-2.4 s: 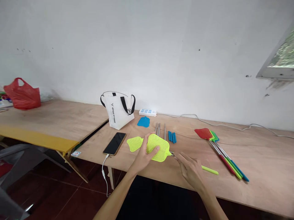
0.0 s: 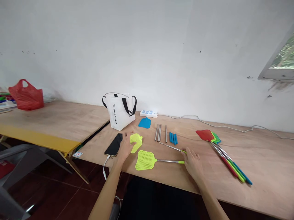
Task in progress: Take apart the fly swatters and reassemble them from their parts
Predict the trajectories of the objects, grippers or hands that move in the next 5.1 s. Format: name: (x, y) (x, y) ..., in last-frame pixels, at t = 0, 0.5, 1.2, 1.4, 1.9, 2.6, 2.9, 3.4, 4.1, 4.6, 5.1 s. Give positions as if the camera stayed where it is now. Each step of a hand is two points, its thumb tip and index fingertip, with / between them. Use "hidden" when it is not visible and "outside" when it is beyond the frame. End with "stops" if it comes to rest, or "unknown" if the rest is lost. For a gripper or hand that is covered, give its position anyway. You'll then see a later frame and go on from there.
lime green swatter head: (136, 142) (142, 137) (144, 138) (145, 137) (147, 140) (157, 149) (157, 151) (154, 151) (148, 151) (147, 149) (147, 147)
telescopic metal rod with lime grip: (179, 150) (176, 147) (175, 148) (177, 147) (179, 151) (191, 161) (191, 164) (187, 165) (180, 154) (177, 156) (174, 151)
left hand: (135, 142)/(134, 134) (142, 134)/(141, 132) (144, 134)/(142, 132) (145, 134)/(143, 133) (148, 138)/(146, 137) (156, 142)/(155, 145) (161, 145)/(158, 149) (158, 145)/(156, 149) (150, 148)/(145, 143) (147, 150)/(145, 143) (144, 145)/(143, 141)
right hand: (184, 152)/(181, 153) (180, 151)/(175, 145) (181, 153)/(175, 145) (183, 153)/(176, 145) (182, 155)/(176, 149) (176, 158)/(173, 157) (177, 159)/(173, 163) (173, 160)/(169, 160) (190, 155)/(190, 155) (189, 161)/(186, 159) (188, 153)/(184, 151)

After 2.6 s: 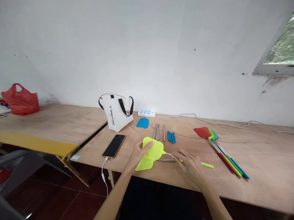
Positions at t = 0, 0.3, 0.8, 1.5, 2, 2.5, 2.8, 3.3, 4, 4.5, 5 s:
lime green swatter head: (153, 149) (153, 151) (151, 151) (146, 151) (146, 149) stops
telescopic metal rod with lime grip: (169, 160) (169, 160) (169, 160) (169, 160) (173, 157) (172, 155) stops
telescopic metal rod with lime grip: (188, 159) (189, 162) (185, 163) (178, 153) (176, 155) (173, 150) stops
left hand: (154, 142)/(153, 145) (158, 145)/(156, 148) (155, 145)/(153, 149) (148, 148)/(144, 143) (146, 150)/(144, 143) (143, 145)/(141, 141) (139, 143)/(142, 142) (138, 144)/(141, 142) stops
right hand: (174, 157)/(171, 156) (175, 158)/(171, 162) (171, 158)/(168, 159) (188, 153)/(188, 154) (187, 160)/(185, 157) (186, 152)/(182, 149) (192, 153)/(186, 148) stops

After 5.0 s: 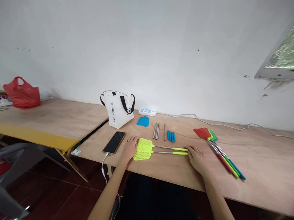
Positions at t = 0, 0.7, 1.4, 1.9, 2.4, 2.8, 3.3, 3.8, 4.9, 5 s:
lime green swatter head: (145, 145) (145, 145) (145, 144) (142, 141) (135, 145) (133, 150) (120, 145) (137, 149) (123, 143) (121, 143)
telescopic metal rod with lime grip: (172, 148) (172, 148) (172, 147) (172, 145) (173, 154) (172, 160) (178, 150) (176, 157) (178, 153) (180, 155)
left hand: (136, 143)/(140, 139) (136, 143)/(140, 139) (140, 140)/(141, 138) (151, 144)/(151, 145) (158, 152)/(156, 154) (163, 160)/(156, 159) (149, 147)/(143, 151) (163, 154)/(160, 157) (154, 152)/(148, 153) (152, 151)/(146, 152)
right hand: (190, 152)/(185, 148) (190, 152)/(184, 148) (186, 149)/(184, 151) (187, 148)/(184, 147) (175, 156)/(174, 157) (165, 160)/(165, 160) (199, 152)/(197, 153) (174, 157)/(171, 160) (187, 155)/(190, 162) (194, 154)/(200, 164)

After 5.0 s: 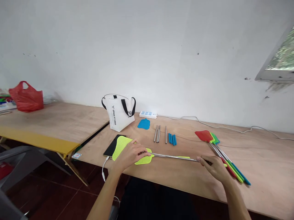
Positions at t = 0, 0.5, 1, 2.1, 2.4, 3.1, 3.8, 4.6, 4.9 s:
lime green swatter head: (121, 147) (120, 147) (133, 156) (116, 145) (119, 146) (133, 148) (127, 151) (131, 152) (130, 150)
telescopic metal rod with lime grip: (181, 158) (184, 158) (178, 166) (182, 159) (190, 159) (193, 161) (186, 162) (176, 165) (173, 161)
left hand: (152, 154)/(147, 156) (155, 153)/(150, 154) (172, 164)/(165, 165) (157, 156)/(150, 158) (159, 155)/(150, 157) (162, 155)/(154, 158) (164, 158)/(157, 163) (168, 163)/(159, 164) (161, 160)/(156, 161)
right hand: (196, 158)/(202, 168) (199, 152)/(206, 166) (174, 157)/(176, 167) (193, 156)/(196, 166) (209, 153)/(215, 168) (203, 153)/(210, 168) (190, 155)/(191, 168) (169, 161)/(172, 168) (173, 161)/(173, 162)

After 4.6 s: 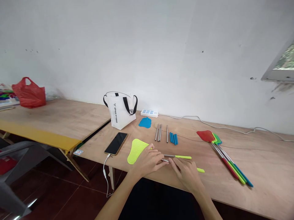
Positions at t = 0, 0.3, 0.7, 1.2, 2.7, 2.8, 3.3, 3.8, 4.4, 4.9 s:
lime green swatter head: hidden hidden (149, 158) (145, 155) (138, 154) (137, 154) (137, 153) (130, 145) (121, 144) (135, 150)
lime green swatter head: (136, 151) (135, 149) (139, 145) (145, 143) stops
telescopic metal rod with lime grip: (175, 156) (175, 156) (175, 156) (177, 156) (183, 162) (184, 163) (183, 162) (178, 158) (181, 152) (180, 158)
telescopic metal rod with lime grip: (178, 164) (175, 160) (172, 152) stops
left hand: (169, 163)/(161, 163) (163, 159)/(157, 160) (152, 150)/(154, 151) (156, 153)/(156, 153) (167, 159)/(161, 161) (167, 159)/(161, 160) (167, 159)/(160, 159) (159, 154)/(153, 155) (149, 147)/(146, 150) (163, 155)/(161, 157)
right hand: (171, 160)/(173, 168) (174, 160)/(175, 162) (183, 155)/(178, 153) (178, 157)/(176, 156) (175, 162)/(176, 165) (176, 162)/(176, 165) (175, 162)/(175, 163) (184, 161)/(184, 164) (205, 156)/(204, 156) (179, 157)/(178, 160)

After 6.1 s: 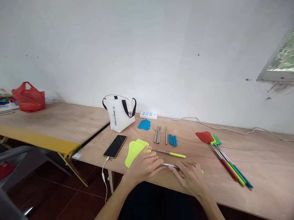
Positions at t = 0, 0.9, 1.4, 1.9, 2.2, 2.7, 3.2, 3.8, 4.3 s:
lime green swatter head: (133, 154) (121, 145) (113, 147) (111, 147) (111, 148) (112, 148) (122, 148) (129, 151) (133, 155)
telescopic metal rod with lime grip: (177, 167) (179, 155) (173, 154) (171, 156) (171, 156) (173, 154) (172, 159) (175, 161) (175, 167)
left hand: (165, 165)/(160, 165) (147, 150)/(143, 154) (144, 151)/(136, 154) (142, 150)/(136, 153) (142, 149)/(137, 153) (144, 150)/(139, 153) (152, 154)/(148, 156) (162, 158)/(155, 161) (167, 163)/(158, 166)
right hand: (172, 167)/(178, 173) (201, 158)/(203, 163) (197, 156)/(200, 162) (195, 159)/(201, 168) (195, 159)/(196, 164) (198, 157)/(200, 161) (188, 159)/(194, 170) (181, 161)/(189, 170) (174, 164)/(182, 174)

